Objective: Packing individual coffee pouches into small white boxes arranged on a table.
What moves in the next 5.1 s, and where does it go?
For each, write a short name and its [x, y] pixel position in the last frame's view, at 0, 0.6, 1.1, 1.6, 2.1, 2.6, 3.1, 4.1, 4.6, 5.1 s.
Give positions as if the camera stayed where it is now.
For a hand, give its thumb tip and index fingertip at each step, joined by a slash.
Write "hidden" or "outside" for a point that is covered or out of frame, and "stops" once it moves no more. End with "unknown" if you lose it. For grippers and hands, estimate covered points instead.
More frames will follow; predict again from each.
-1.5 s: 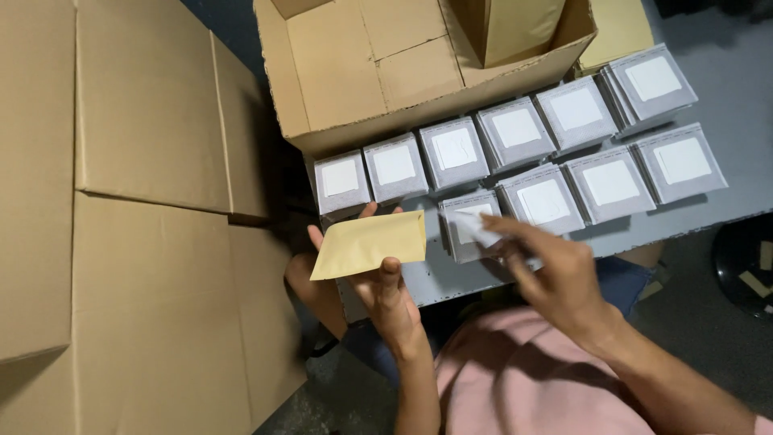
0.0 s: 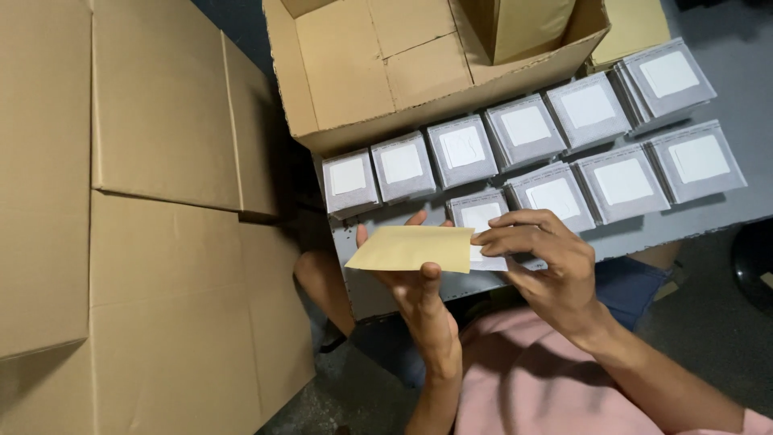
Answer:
kraft paper pouch: [413, 249] [416, 252] [496, 228] [479, 243] [385, 243] [490, 240] [643, 144] outside [583, 5] [574, 1]
left hand: [429, 264]/[361, 230] [406, 275]/[374, 224] [454, 276]/[439, 219] [453, 249]/[452, 253] [348, 262]/[353, 252] [457, 239]/[464, 262] [522, 241]/[511, 216] outside [524, 6]/[525, 2] [508, 12]/[509, 8]
right hand: [487, 254]/[486, 249] [473, 275]/[477, 254] [519, 234]/[524, 217] [499, 240]/[494, 218] [470, 263]/[468, 260] [495, 239]/[488, 231] [663, 120]/[638, 113] outside outside outside

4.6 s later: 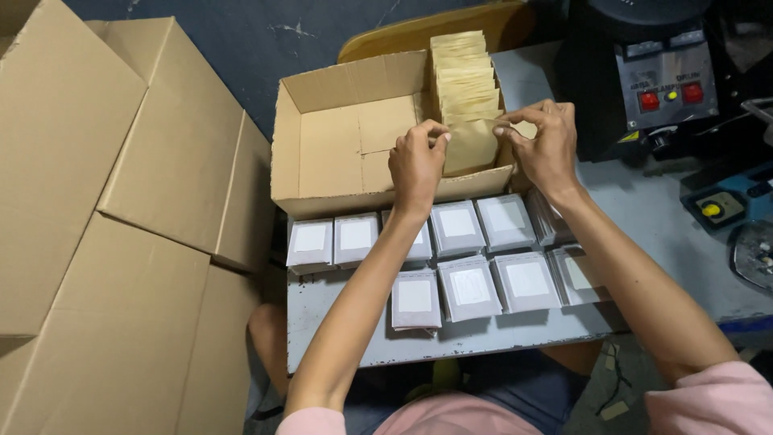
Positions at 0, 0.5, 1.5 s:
left hand: [447, 138]/[449, 135] [439, 139]/[440, 137] [416, 185]/[412, 175]
right hand: [498, 133]/[501, 122] [491, 132]/[499, 115] [538, 156]/[563, 118]

